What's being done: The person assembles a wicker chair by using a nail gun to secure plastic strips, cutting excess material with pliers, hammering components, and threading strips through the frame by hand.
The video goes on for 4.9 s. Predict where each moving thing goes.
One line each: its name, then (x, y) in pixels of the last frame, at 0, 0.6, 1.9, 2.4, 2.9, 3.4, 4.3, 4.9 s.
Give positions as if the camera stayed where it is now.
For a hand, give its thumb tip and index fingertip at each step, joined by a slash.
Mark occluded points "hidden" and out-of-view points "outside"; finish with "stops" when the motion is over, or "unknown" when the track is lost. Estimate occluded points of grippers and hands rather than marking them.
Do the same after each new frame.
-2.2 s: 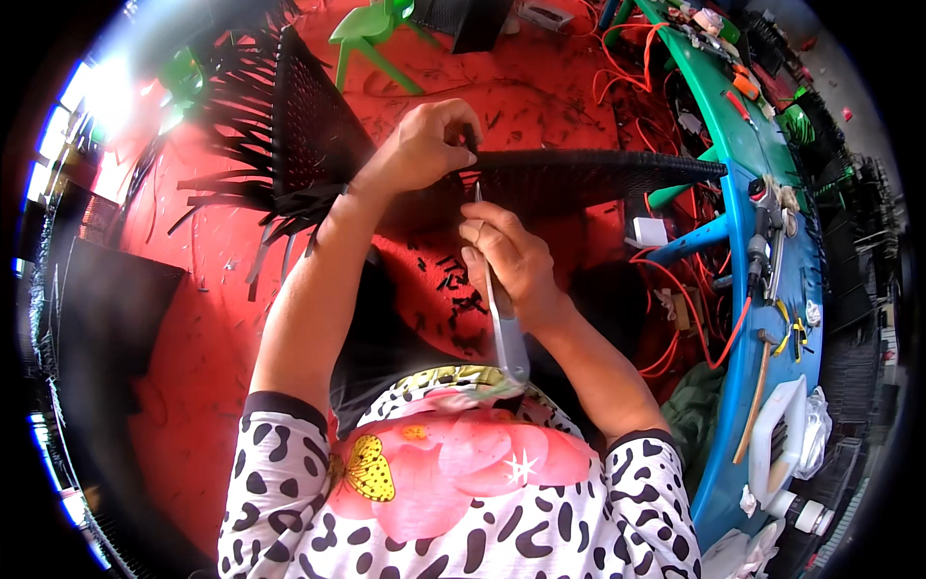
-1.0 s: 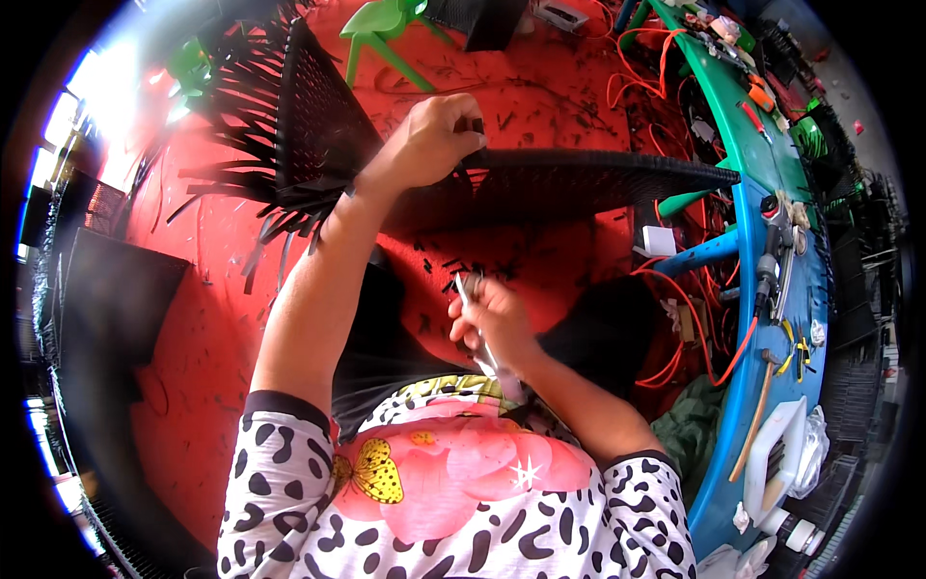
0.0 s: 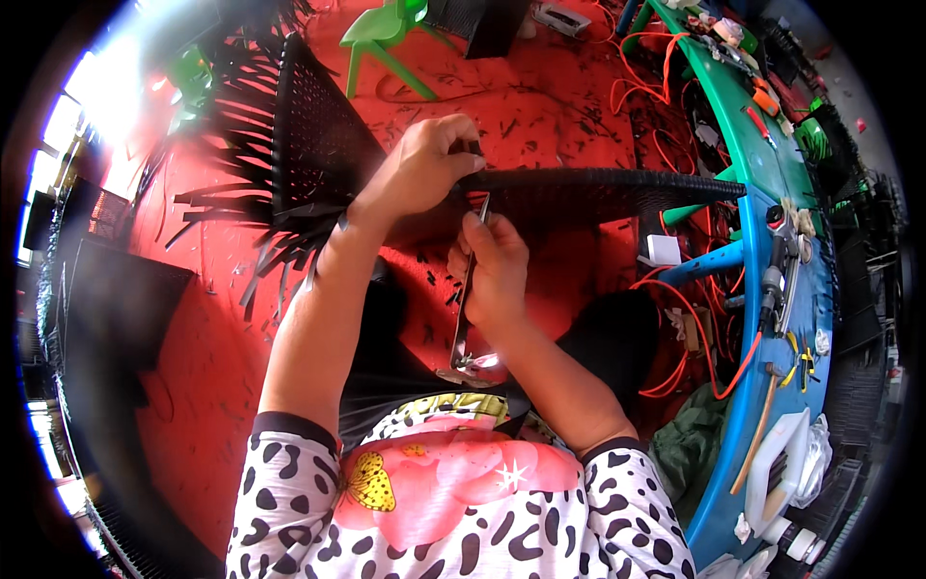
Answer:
black wicker chair frame: (463, 200) (465, 211) (485, 223) (461, 205) (463, 214) (468, 216) (390, 190) (365, 213)
flat metal weaving tool: (469, 282) (499, 256) (758, 378) (744, 407) (744, 407) hidden hidden hidden
yellow-handled cutting pliers: (794, 362) (794, 362) (794, 362) (794, 362) (806, 354) (767, 212) (514, 93) (498, 98)
black plastic wicker strip: (472, 151) (475, 160) (442, 172) (408, 161) (447, 160) hidden hidden hidden
left hand: (478, 156)/(470, 146) (482, 166)/(473, 154) (458, 190)/(445, 180) (434, 183)/(424, 170) (468, 185)/(450, 168) (504, 159)/(505, 140) (499, 108)/(514, 120) (522, 140)/(516, 135)
right hand: (468, 208)/(474, 227) (499, 190)/(502, 208) (791, 318)/(785, 323) (789, 370)/(789, 375) (804, 370)/(811, 366) (780, 222)/(783, 204) (548, 91)/(550, 77) (542, 70)/(508, 80)

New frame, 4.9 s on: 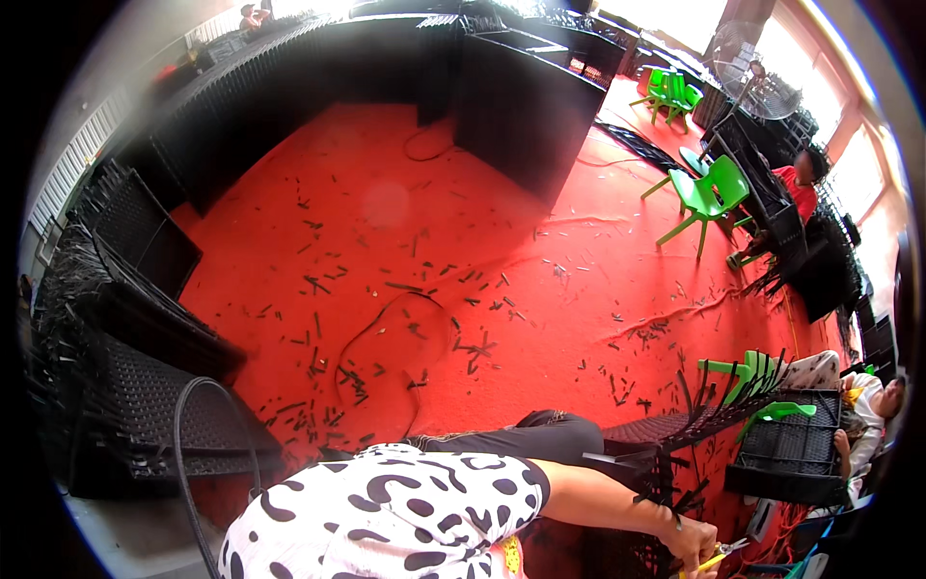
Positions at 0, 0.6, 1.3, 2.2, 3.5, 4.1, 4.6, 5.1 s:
black wicker chair frame: (644, 470) (653, 492) (635, 534) (627, 539) (636, 545) stops
yellow-handled cutting pliers: (713, 559) outside outside outside outside hidden hidden hidden
left hand: (687, 575)/(688, 569) (686, 565)/(692, 558) (690, 555)/(691, 553) (684, 565)/(689, 564) (695, 558)/(695, 553) stops
right hand: (725, 573)/(720, 548) outside outside outside outside unknown

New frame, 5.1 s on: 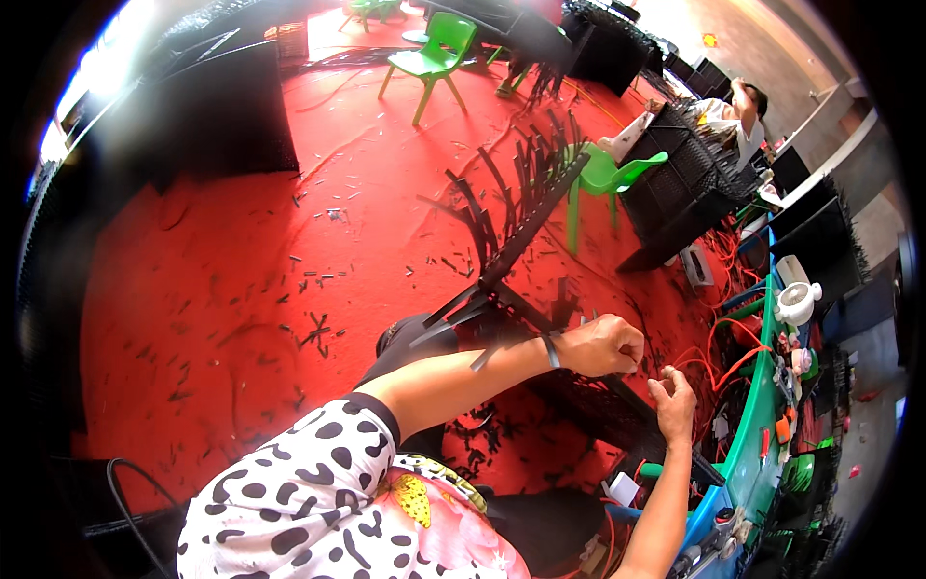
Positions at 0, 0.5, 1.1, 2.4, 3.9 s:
black wicker chair frame: (564, 388) (564, 365) (564, 365) (564, 365) (557, 363)
black plastic wicker strip: (641, 369) (654, 379) (662, 372) (669, 371) (613, 379)
left hand: (632, 365)/(633, 361) (624, 411)/(626, 402) (556, 466)/(562, 456) (539, 472)/(541, 463) (580, 440)/(582, 429)
right hand: (653, 379)/(667, 365) (656, 377)/(669, 365) (661, 368)/(673, 360) (668, 369)/(677, 360) (606, 376)/(606, 371)

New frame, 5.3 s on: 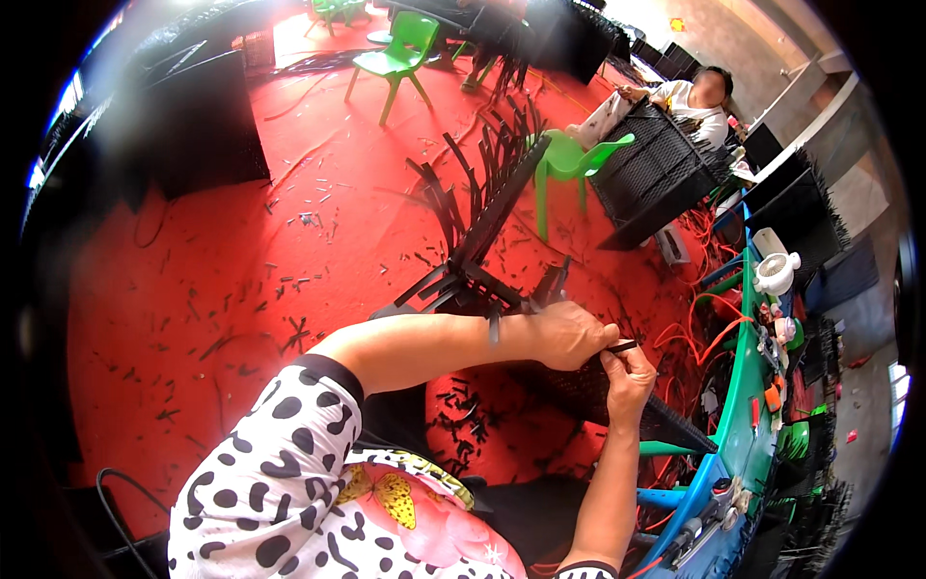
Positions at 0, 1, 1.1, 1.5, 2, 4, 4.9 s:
black plastic wicker strip: (621, 346) (621, 348) (622, 348) (622, 349) (619, 349) (607, 363) (608, 373)
left hand: (590, 348)/(597, 336) (585, 354)/(592, 341) (585, 354)/(592, 341) (585, 354)/(593, 341) (587, 353)/(593, 342) (569, 340)/(574, 328) (574, 363)/(570, 346)
right hand: (604, 347)/(608, 351) (605, 351)/(609, 349) (606, 350)/(609, 349) (606, 349)/(610, 348) (598, 351)/(606, 346) (607, 363)/(600, 364) (604, 375)/(601, 390)

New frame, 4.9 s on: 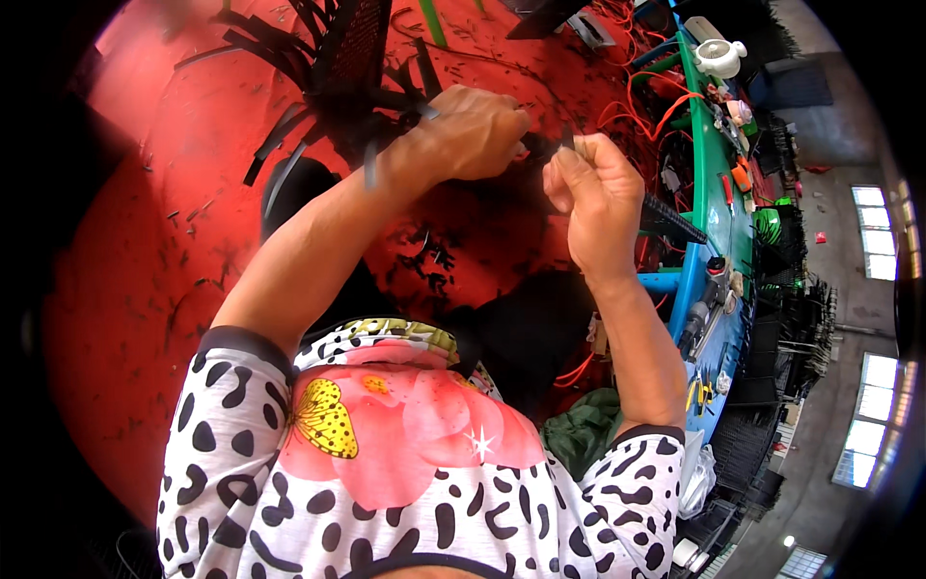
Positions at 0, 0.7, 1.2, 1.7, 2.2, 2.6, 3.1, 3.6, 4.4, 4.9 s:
black wicker chair frame: (485, 181) (512, 172) (512, 164) (507, 163) (500, 157) (502, 156) (503, 160) (497, 166) (476, 170) (479, 165)
black plastic wicker strip: (566, 139) (538, 112) (519, 113) (522, 110) (520, 110) (522, 112) (520, 122) (518, 127) (506, 137) (508, 129)
left hand: (515, 143)/(504, 125) (508, 151)/(507, 129) (511, 140)/(533, 129) (496, 130)/(523, 125) (496, 125)/(525, 116) (496, 127)/(530, 116) (494, 132)/(523, 123) (489, 124)/(519, 122) (474, 131)/(515, 120) (476, 127)/(513, 114)
right hand: (561, 143)/(563, 163) (531, 66)/(543, 71) (503, 100)/(514, 106) (514, 83)/(519, 78) (525, 108)/(504, 96) (521, 117)/(502, 109) (520, 127)/(491, 113) (522, 131)/(489, 113) (520, 147)/(530, 133) (514, 144)/(525, 146)

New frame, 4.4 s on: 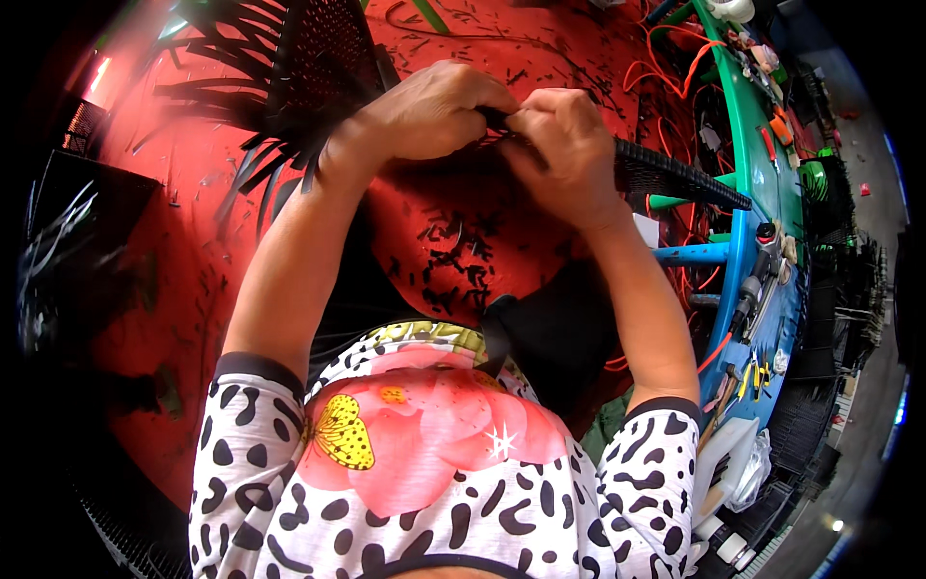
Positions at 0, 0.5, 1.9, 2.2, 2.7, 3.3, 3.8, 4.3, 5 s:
black wicker chair frame: (470, 162) (473, 156) (489, 161) (491, 164) (494, 153) (495, 148) (504, 147) (514, 141) (535, 135)
black plastic wicker strip: (496, 120) (497, 111) (516, 106) (515, 109) (516, 98) (503, 107) (514, 94) (510, 81) hidden
left hand: (460, 120)/(506, 99) (463, 115)/(504, 93) (495, 118)/(493, 97) (486, 117)/(493, 96) (498, 109)/(499, 93) (490, 113)/(501, 74) (497, 116)/(520, 45) (494, 121)/(509, 96) (502, 97)/(508, 80)
right hand: (513, 128)/(518, 111) (506, 127)/(515, 126) (508, 118)/(513, 85) (504, 116)/(517, 76) (516, 107)/(525, 74) (519, 103)/(524, 89) (512, 100)/(510, 88) (503, 95)/(502, 91) (674, 206)/(666, 213)

